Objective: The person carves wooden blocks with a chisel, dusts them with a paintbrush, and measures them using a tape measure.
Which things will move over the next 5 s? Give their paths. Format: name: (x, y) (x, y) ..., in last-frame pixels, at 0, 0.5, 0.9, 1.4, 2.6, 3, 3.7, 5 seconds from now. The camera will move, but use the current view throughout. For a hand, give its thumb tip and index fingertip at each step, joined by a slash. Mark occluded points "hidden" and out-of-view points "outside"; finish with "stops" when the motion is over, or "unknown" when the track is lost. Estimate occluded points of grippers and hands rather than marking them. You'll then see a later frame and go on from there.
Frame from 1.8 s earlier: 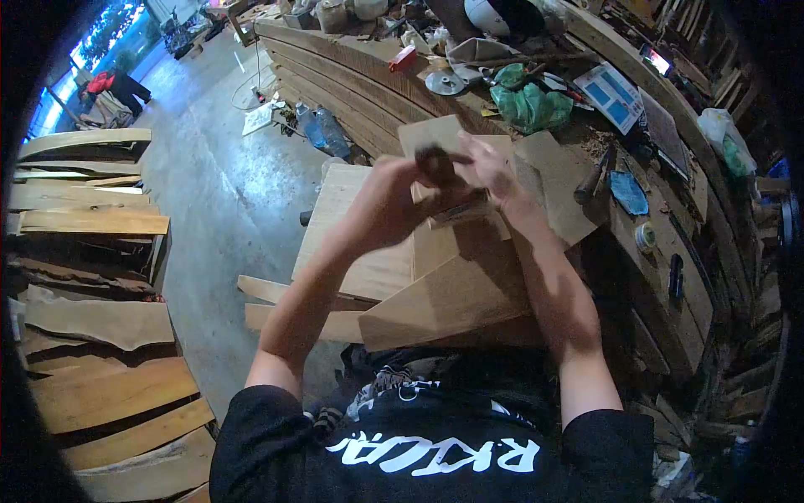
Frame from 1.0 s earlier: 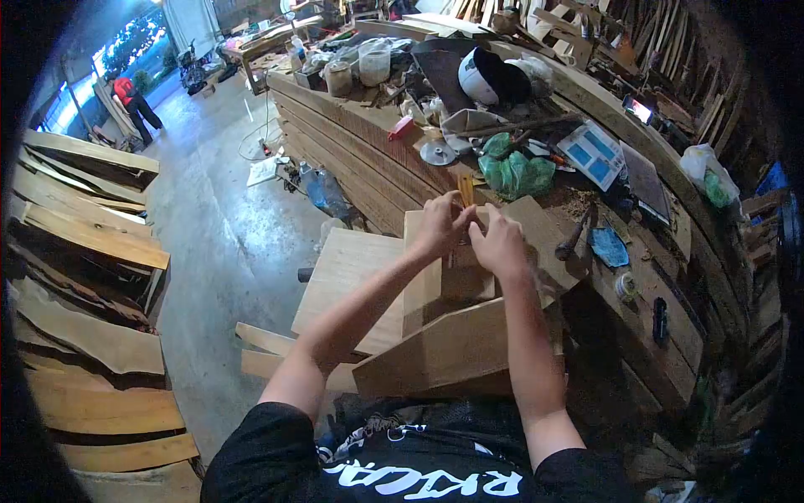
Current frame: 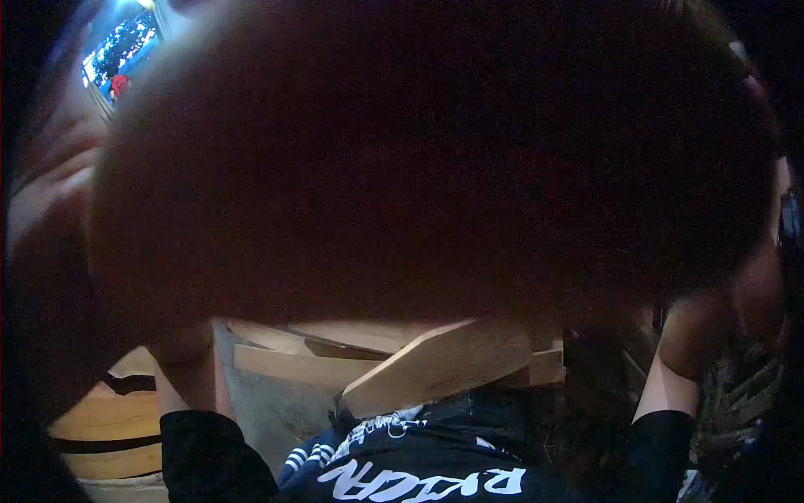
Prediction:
paintbrush with orange handle: (465, 213) (465, 213) (465, 213) (465, 213) (465, 213) (465, 213) (465, 213) (457, 258)
small carved wooden block: (461, 254) (461, 254) (461, 254) (461, 254) (461, 254) (461, 254) (461, 254) (455, 275)
left hand: (270, 374)/(142, 103) (281, 407)/(182, 186) (282, 416)/(209, 213) (283, 413)/(244, 202) (244, 440)/(274, 223) unknown
right hand: (660, 244)/(727, 168) (673, 247)/(734, 180) (682, 246)/(738, 183) (688, 244)/(740, 191) unknown

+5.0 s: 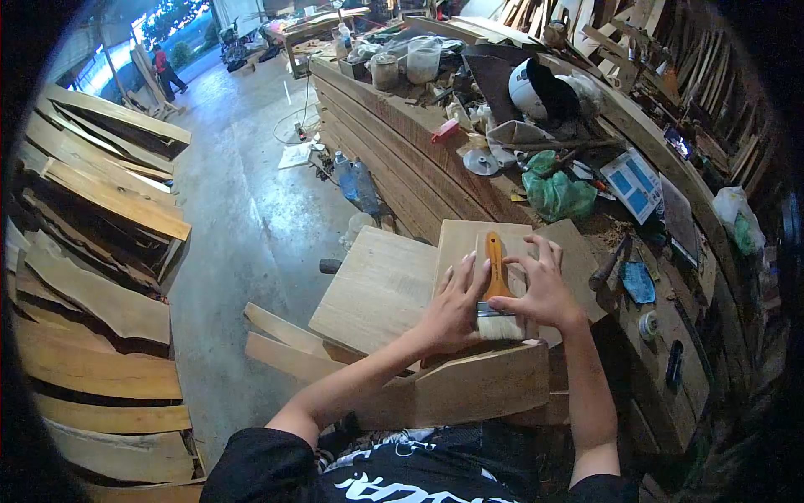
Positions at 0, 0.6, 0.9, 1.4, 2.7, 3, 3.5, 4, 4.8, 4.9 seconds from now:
paintbrush with orange handle: (498, 289) (498, 279) (494, 264) (499, 248) (520, 296) (530, 291) (530, 288) (486, 281) (478, 270) (488, 245)
small carved wooden block: (492, 307) (491, 297) (501, 295) (507, 292) (478, 294) (488, 285) (486, 265) (476, 307) (476, 304) (481, 295)
left hand: (491, 331)/(485, 261) (487, 329)/(489, 260) (499, 330)/(477, 253) (500, 328)/(463, 246) (494, 326)/(463, 253) (496, 330)/(461, 266) (493, 331)/(481, 250) (493, 336)/(471, 267) (490, 336)/(476, 295) (491, 335)/(477, 280)
right hand: (494, 307)/(512, 258) (489, 293)/(497, 225) (483, 275)/(499, 219) (499, 243)/(503, 228) (518, 288)/(515, 286) (533, 274)/(518, 281) (524, 278)/(497, 285) (463, 295)/(470, 289) (466, 281)/(478, 277) (476, 251)/(496, 250)

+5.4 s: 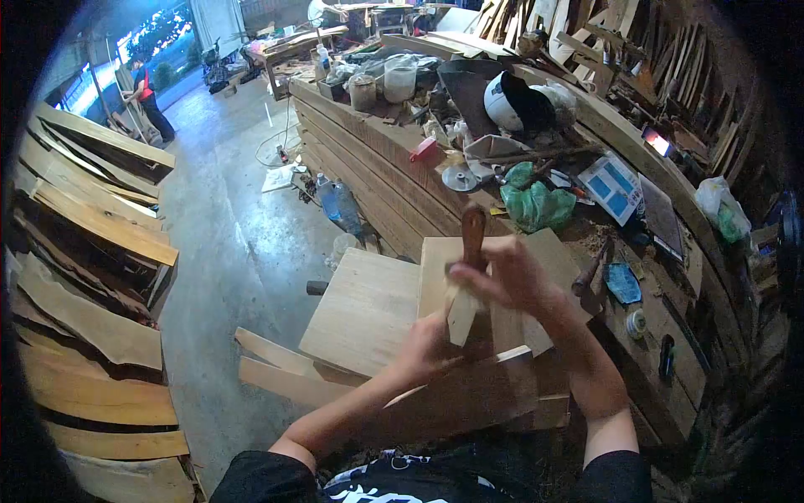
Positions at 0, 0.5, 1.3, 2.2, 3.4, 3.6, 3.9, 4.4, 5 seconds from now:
paintbrush with orange handle: (471, 262) (454, 279) (487, 255) (452, 245) (452, 237) (438, 215) (445, 276) (462, 274) (461, 242)
left hand: (472, 351)/(460, 302) (460, 357)/(458, 303) (430, 355)/(450, 301) (453, 266)/(447, 244) (452, 249)/(446, 236) (446, 234)/(441, 226) (446, 303)/(448, 281) (462, 299)/(459, 284) (453, 248)/(450, 233)
right hand: (459, 272)/(471, 265) (443, 294)/(458, 287) (473, 255)/(487, 256) (452, 341)/(470, 274) (452, 342)/(478, 299) (455, 346)/(478, 295) (462, 340)/(485, 281) (462, 341)/(488, 266) (456, 342)/(479, 269)

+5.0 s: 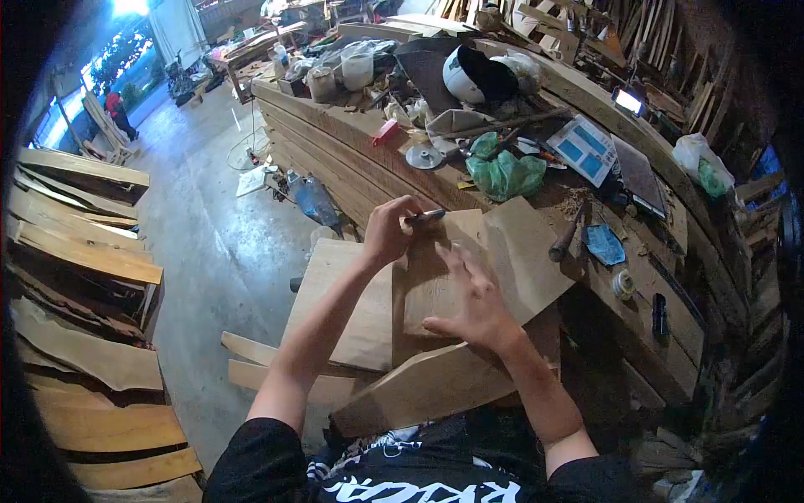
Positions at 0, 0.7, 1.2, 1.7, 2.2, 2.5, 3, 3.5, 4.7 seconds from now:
paintbrush with orange handle: (426, 219) (483, 235) (520, 235) stops
small carved wooden block: (430, 289) (435, 296) (435, 296) (433, 286) (434, 288) (436, 269) (437, 265) stops
long chisel with dark handle: (568, 231) (568, 231) (568, 231) (584, 226) (587, 246) (496, 257) (478, 293) (467, 281) (473, 296)
left hand: (419, 226)/(415, 211) (488, 257)/(490, 245) (526, 238)/(519, 214) (438, 312)/(438, 280) (442, 332)/(437, 284) (456, 309)/(422, 252) (463, 304)/(438, 247) stops
right hand: (430, 321)/(444, 244) (470, 270)/(499, 228) (545, 247)/(554, 229) (574, 241)/(578, 238) (616, 263)/(608, 255) (560, 311)/(561, 302) (526, 357)/(526, 339) (512, 338)/(513, 303) (533, 356)/(533, 313)

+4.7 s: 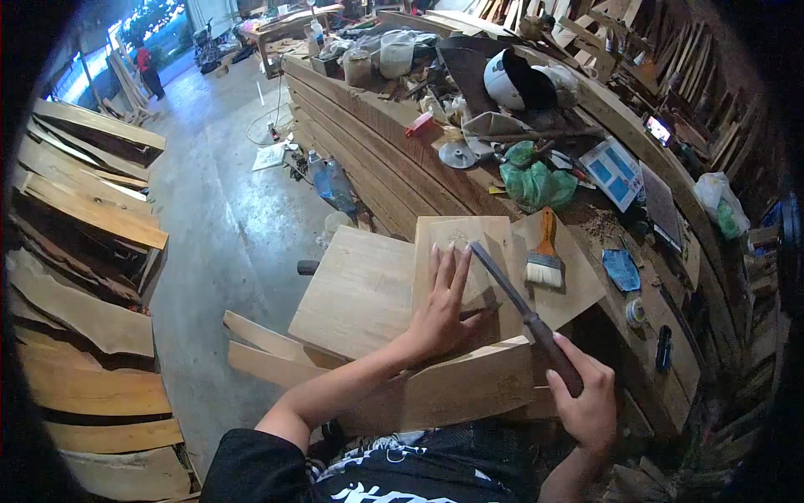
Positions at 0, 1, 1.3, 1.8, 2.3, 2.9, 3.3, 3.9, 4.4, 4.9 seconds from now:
small carved wooden block: (462, 267) (457, 268) (449, 259) (440, 253) (442, 252) (441, 256) (443, 252) (464, 260) (470, 257) (447, 247)
long chisel with dark handle: (528, 314) (504, 328) (495, 309) (501, 326) (488, 285) (498, 291) (522, 336) (496, 309) (470, 308) (454, 309)
thick rectangular wooden board: (467, 282) (467, 282) (467, 282) (467, 282) (467, 282) (470, 298) (475, 302) (466, 299) (464, 300) (442, 294)
left hand: (483, 313)/(466, 248) (475, 312)/(458, 255) (463, 306)/(452, 249) (452, 303)/(443, 249) (454, 299)/(444, 251) (456, 296)/(447, 250) (467, 292)/(450, 247) (445, 305)/(454, 255) (419, 309)/(417, 293) (439, 331)/(438, 336)
right hand: (554, 375)/(561, 333) (521, 402)/(532, 353) (512, 373)/(523, 329) (519, 392)/(527, 345) (501, 349)/(508, 305) (493, 328)/(500, 290) (526, 397)/(535, 355) (476, 371)/(490, 325) (419, 380)/(437, 340) (430, 237)/(447, 207)

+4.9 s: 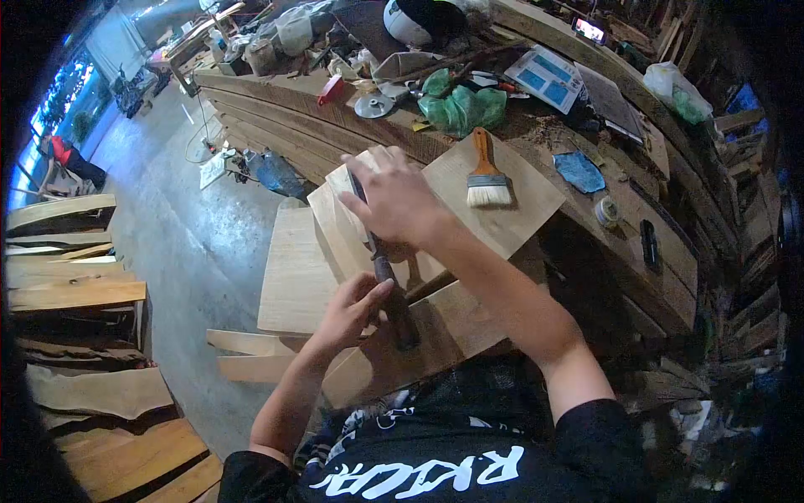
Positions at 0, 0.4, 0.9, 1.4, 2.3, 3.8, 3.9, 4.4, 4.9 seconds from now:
small carved wooden block: (371, 197) (361, 199) (358, 200) (395, 196) (400, 199) (418, 219) (418, 219) (418, 219) (414, 245)
long chisel with dark handle: (379, 258) (348, 253) (304, 287) (345, 294) (344, 256) (564, 164) (570, 170) stops
thick rectangular wooden board: (383, 245) (390, 247) (387, 254) (380, 243) (385, 243) (372, 206) stops
left hand: (386, 283)/(390, 289) (353, 275)/(365, 270) (304, 319)/(311, 307) (338, 318)/(351, 313) (341, 277)/(355, 275) (577, 173)/(576, 168) (584, 168)/(581, 160) (383, 253)/(378, 187) (401, 258)/(372, 200)
right hand: (344, 193)/(356, 158) (327, 207)/(347, 162) (348, 243)/(364, 177) (420, 235)/(412, 158) (415, 227)/(418, 153) (607, 211)/(623, 200) (602, 213)/(617, 202) (593, 208)/(613, 201) (607, 198)/(605, 191)

